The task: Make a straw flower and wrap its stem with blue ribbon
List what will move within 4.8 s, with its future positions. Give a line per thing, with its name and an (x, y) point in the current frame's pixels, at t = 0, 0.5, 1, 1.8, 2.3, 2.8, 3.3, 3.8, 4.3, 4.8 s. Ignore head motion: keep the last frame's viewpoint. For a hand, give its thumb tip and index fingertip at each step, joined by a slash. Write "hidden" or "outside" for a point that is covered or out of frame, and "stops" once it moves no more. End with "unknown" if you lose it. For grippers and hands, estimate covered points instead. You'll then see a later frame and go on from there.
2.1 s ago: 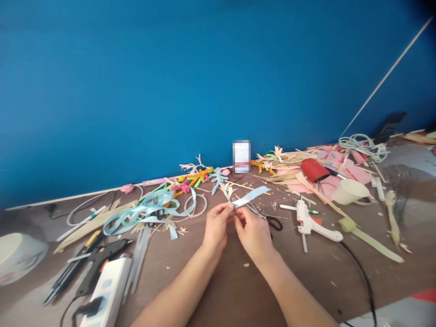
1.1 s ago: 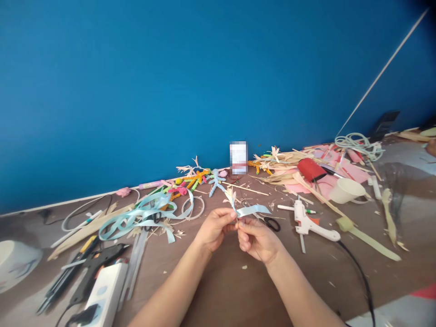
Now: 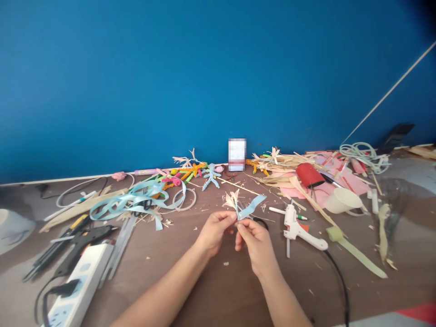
straw flower with blue ribbon: (238, 214) (243, 218) (239, 221) (234, 229) (227, 218) stops
white hot glue gun: (297, 229) (297, 229) (297, 229) (297, 229) (294, 223) (280, 230) (257, 237) (248, 240) (245, 246) (245, 246)
left hand: (238, 215)/(240, 222) (245, 220)/(244, 229) (243, 223)/(242, 231) (237, 229)/(236, 236) (229, 219)/(228, 224) (227, 218)/(228, 223) (228, 218)/(230, 222) (226, 217)/(226, 219) stops
right hand: (238, 223)/(236, 231) (244, 229)/(241, 233) (243, 232)/(240, 237) (239, 241)/(235, 246) (302, 233)/(299, 217) (277, 237)/(272, 238) (254, 244)/(254, 250) (249, 248)/(245, 235) (253, 252)/(244, 235) (252, 252)/(244, 234)

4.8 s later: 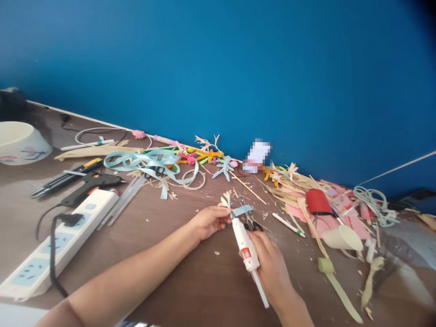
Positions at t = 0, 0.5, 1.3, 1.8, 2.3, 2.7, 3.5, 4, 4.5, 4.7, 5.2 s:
white hot glue gun: (245, 244) (245, 249) (249, 247) (279, 263) (299, 243) (288, 240) (291, 245) stops
right hand: (249, 252)/(245, 233) (251, 258)/(245, 237) (253, 257)/(248, 236) (280, 272)/(279, 249) (307, 261)/(306, 235) (299, 255)/(298, 232) (233, 221)/(232, 222) (232, 218)/(226, 221) (230, 217)/(228, 223) (231, 218)/(229, 224) (233, 220)/(231, 223)

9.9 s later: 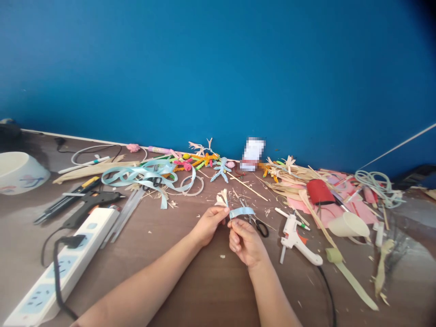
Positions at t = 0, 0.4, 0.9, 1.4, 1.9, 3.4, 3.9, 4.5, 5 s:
right hand: (232, 221)/(230, 226) (231, 222)/(228, 226) (230, 218)/(229, 218) (238, 215)/(236, 217) (239, 215)/(238, 219) (235, 225)/(231, 228) (234, 223)/(232, 227) (228, 220)/(229, 226) (231, 222)/(230, 225)

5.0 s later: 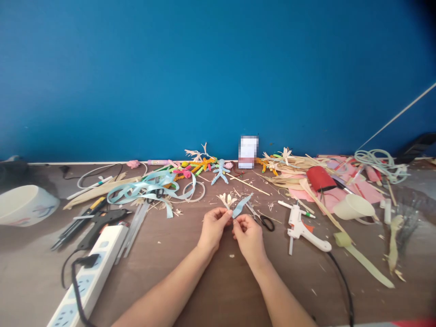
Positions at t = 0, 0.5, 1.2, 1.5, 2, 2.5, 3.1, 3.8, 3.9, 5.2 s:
straw flower with blue ribbon: (230, 211) (235, 210) (234, 211) (235, 210) (234, 211) (234, 211) (230, 214) (239, 223) stops
left hand: (232, 211)/(231, 215) (235, 215)/(232, 212) (236, 215)/(235, 213) (237, 216)/(237, 214) (237, 216)/(238, 217) (236, 218)/(238, 219) (232, 219)/(234, 221) (240, 226)/(241, 234) (239, 227)/(241, 232) (237, 224)/(239, 232)
right hand: (235, 221)/(234, 224) (237, 219)/(238, 224) (237, 220)/(237, 224) (236, 218)/(239, 226) (235, 218)/(237, 226) (237, 221)/(240, 225) (237, 221)/(237, 224) (239, 218)/(241, 219) stops

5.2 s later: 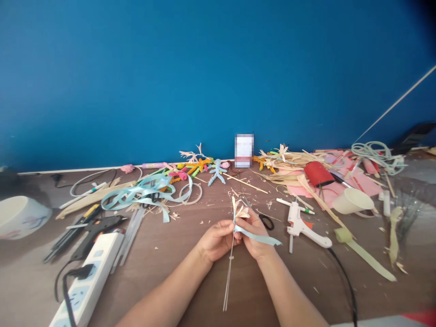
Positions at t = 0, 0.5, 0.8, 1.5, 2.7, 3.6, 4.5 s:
straw flower with blue ribbon: (234, 223) (228, 213) (215, 205) (206, 204) (191, 203) (192, 195) (192, 196)
left hand: (234, 225)/(237, 233) (230, 213)/(231, 219) (218, 205)/(221, 209) (197, 198)/(206, 206) (189, 205)/(189, 198) (191, 194)/(190, 194) (237, 227)/(239, 212)
right hand: (235, 218)/(240, 217) (253, 206)/(240, 210) (247, 208)/(232, 222) (208, 240)/(209, 250) (217, 253)/(219, 258) (252, 237)/(250, 238) (268, 233)/(270, 232)

